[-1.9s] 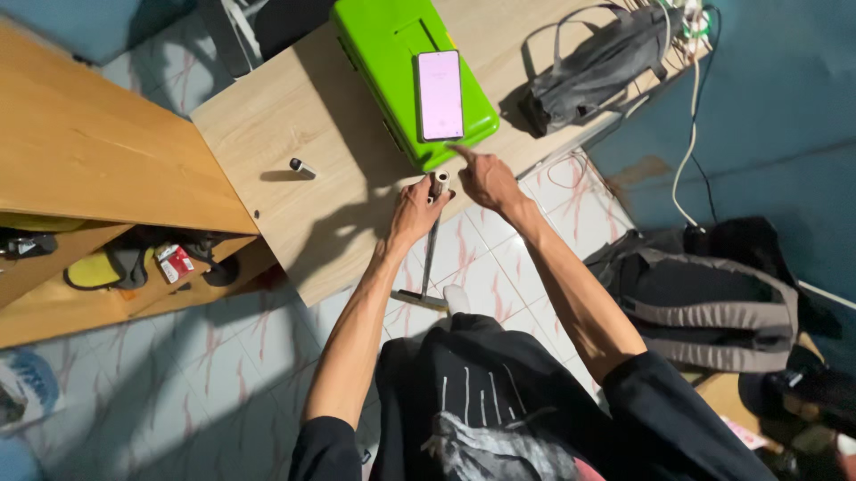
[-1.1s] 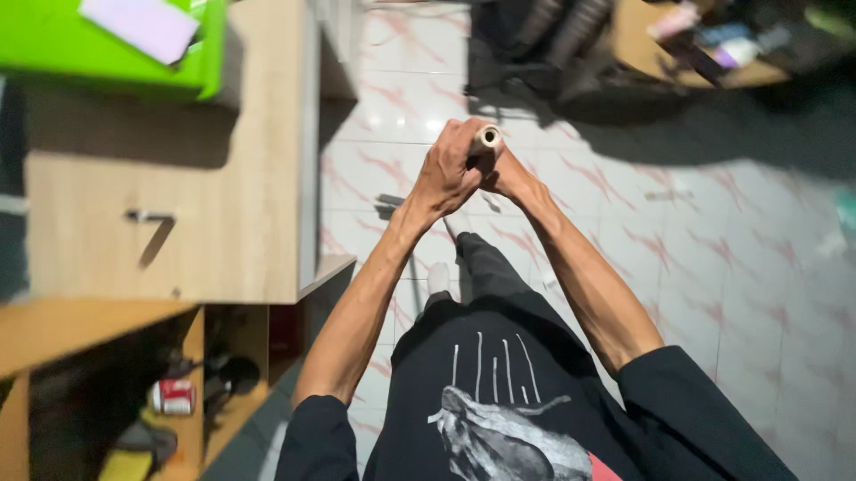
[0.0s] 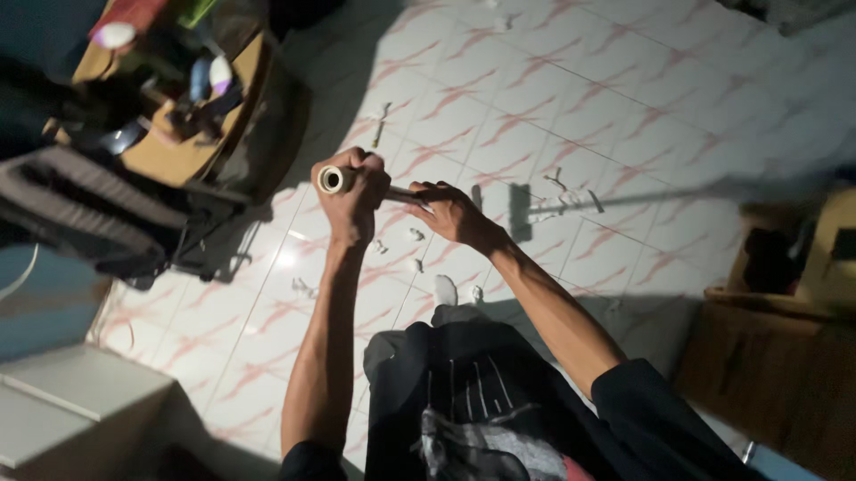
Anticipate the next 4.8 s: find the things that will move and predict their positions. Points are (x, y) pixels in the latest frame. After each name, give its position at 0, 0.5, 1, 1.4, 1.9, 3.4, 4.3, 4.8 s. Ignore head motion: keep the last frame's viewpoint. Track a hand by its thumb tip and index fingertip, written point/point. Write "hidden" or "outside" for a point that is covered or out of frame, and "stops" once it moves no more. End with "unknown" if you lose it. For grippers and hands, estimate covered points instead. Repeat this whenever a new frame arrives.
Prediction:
long-handled broom with yellow bristles: (417, 200) (511, 113) outside outside outside outside outside outside
left hand: (374, 165)/(359, 190) (507, 78)/(488, 106) outside outside outside outside outside outside
right hand: (408, 212)/(414, 194) (495, 129)/(498, 114) (527, 13)/(536, 16) outside outside outside outside outside

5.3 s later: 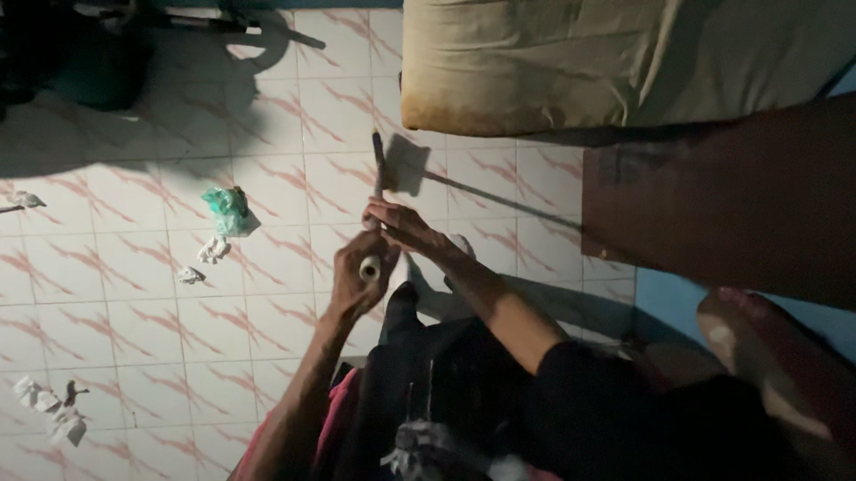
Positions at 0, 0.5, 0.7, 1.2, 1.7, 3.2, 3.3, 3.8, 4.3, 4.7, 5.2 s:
long-handled broom with yellow bristles: (376, 200) (519, 192) (540, 192) (430, 204) (468, 222) (548, 182) (565, 178) (479, 189) (489, 182) (564, 196) (439, 212)
left hand: (396, 248)/(385, 248) (484, 220)/(490, 210) (524, 214)/(520, 215) (431, 225)/(426, 240) (480, 246)/(468, 268) (522, 209)/(523, 214) (550, 206)/(539, 219) (491, 230)/(482, 235) (508, 236)/(496, 237) (551, 218)/(544, 229) (465, 259)/(464, 253)
right hand: (373, 233)/(368, 217) (488, 212)/(489, 202) (503, 204)/(511, 202) (410, 231)/(399, 227) (454, 232)/(443, 237) (493, 213)/(496, 192) (517, 207)/(526, 196) (445, 216)/(447, 207) (449, 219)/(449, 208) (524, 215)/(528, 209) (413, 242)/(416, 236)

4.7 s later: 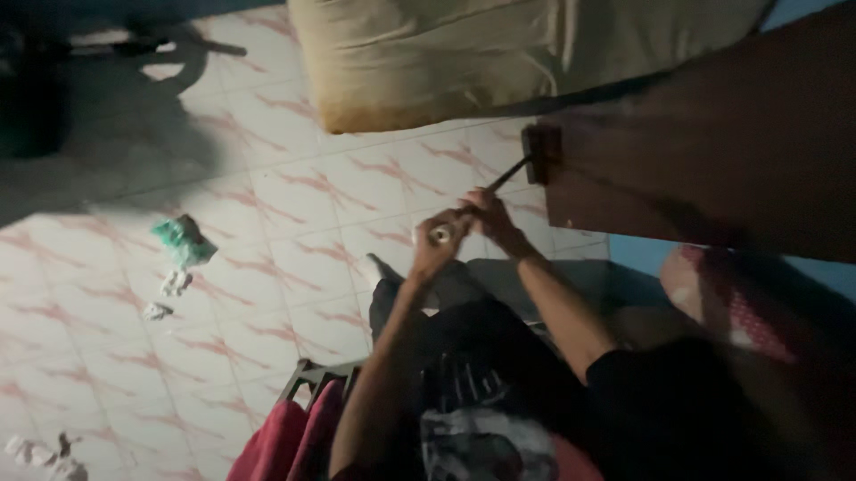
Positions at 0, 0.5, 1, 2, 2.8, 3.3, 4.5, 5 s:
long-handled broom with yellow bristles: (490, 188) (356, 229) (394, 216) (326, 239) (435, 268) (344, 316) (336, 345) (547, 320)
left hand: (468, 219)/(465, 231) (373, 283)/(371, 277) (363, 268)/(362, 284) (384, 287)/(372, 297) (432, 316)/(429, 323) (388, 393)/(377, 392) (398, 404)/(384, 419) (499, 346)/(498, 352)
right hand: (459, 210)/(463, 203) (345, 258)/(349, 250) (362, 252)/(359, 244) (320, 261)/(337, 257) (423, 290)/(418, 275) (347, 331)/(338, 317) (328, 352)/(323, 339) (504, 321)/(510, 319)

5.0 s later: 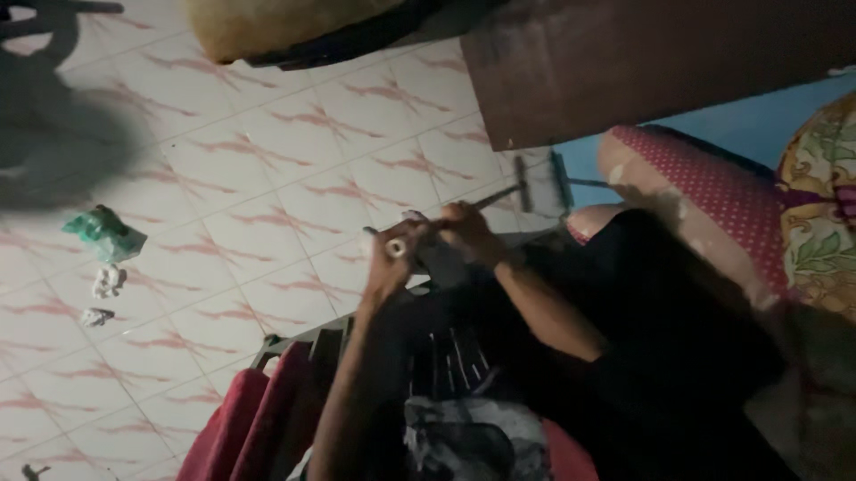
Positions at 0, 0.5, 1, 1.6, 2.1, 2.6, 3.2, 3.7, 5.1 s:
long-handled broom with yellow bristles: (476, 206) (462, 203) (275, 257) (349, 235) (184, 271) (362, 84) (200, 138) (187, 106) outside
left hand: (420, 230)/(424, 239) (442, 241)/(446, 238) (301, 312)/(295, 320) (343, 269)/(347, 278) (200, 320)/(211, 337) (342, 122)/(353, 133) (224, 127)/(232, 158) (154, 121)/(176, 140) outside
right hand: (441, 226)/(447, 224) (441, 241)/(438, 223) (272, 288)/(274, 279) (368, 257)/(352, 234) (209, 285)/(234, 273) (359, 137)/(364, 119) (221, 159)/(243, 165) (226, 144)/(236, 131) outside

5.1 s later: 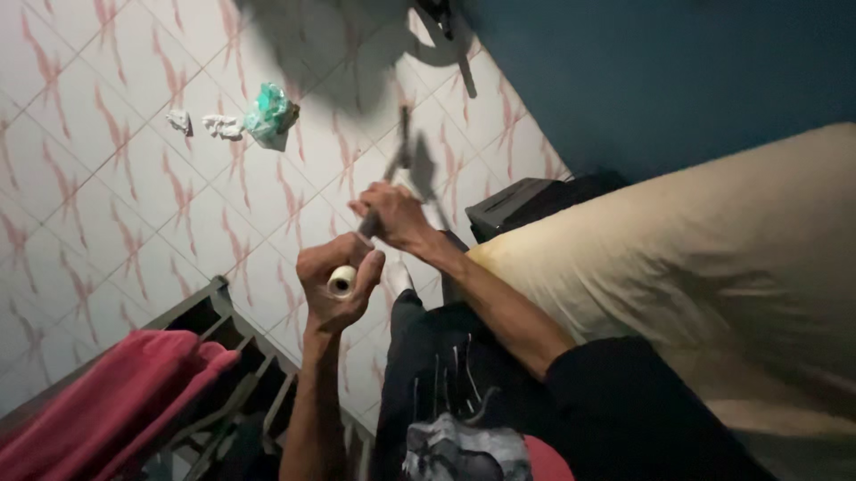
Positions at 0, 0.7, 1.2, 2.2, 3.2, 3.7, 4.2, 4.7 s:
long-handled broom with yellow bristles: (383, 187) (399, 160) (456, 98) (348, 237) outside (435, 444) (393, 440) (466, 411)
left hand: (376, 251)/(364, 277) (396, 197)/(388, 219) (443, 139)/(448, 152) (350, 282)/(356, 293) (391, 400)/(393, 406) (433, 387)/(434, 383) (415, 359)/(415, 367) (470, 342)/(469, 342)
right hand: (355, 208)/(370, 214) (371, 188)/(384, 191) (437, 129)/(444, 134) (360, 246)/(369, 242) outside/(355, 480) (402, 462)/(431, 454) outside/(445, 479) (453, 460)/(466, 450)

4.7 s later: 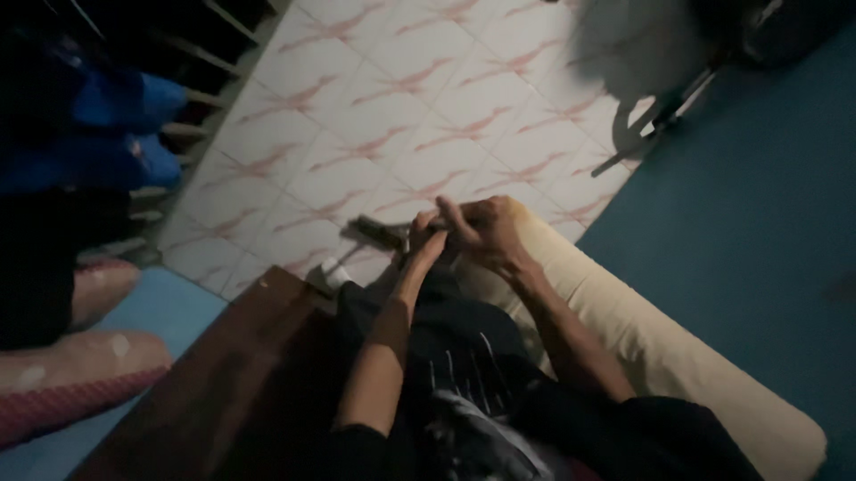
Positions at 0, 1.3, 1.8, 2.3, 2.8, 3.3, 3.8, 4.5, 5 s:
long-handled broom with yellow bristles: (412, 227) (288, 222) (157, 287) (155, 267) (155, 260) (138, 267) (203, 68) (136, 213) (158, 101)
left hand: (448, 217)/(441, 219) (343, 214)/(339, 213) (238, 262)/(236, 264) (230, 249)/(224, 244) (255, 233)/(255, 247) (212, 253)/(205, 253) (297, 107)/(280, 116) (209, 213)/(202, 221) (261, 132)/(249, 142)
right hand: (444, 204)/(447, 220) (267, 280)/(295, 303) (188, 264)/(221, 298) (123, 288)/(153, 307) (132, 288)/(170, 324) (144, 277)/(163, 286) (181, 129)/(211, 163) (119, 205)/(135, 212) (90, 147)/(121, 191)

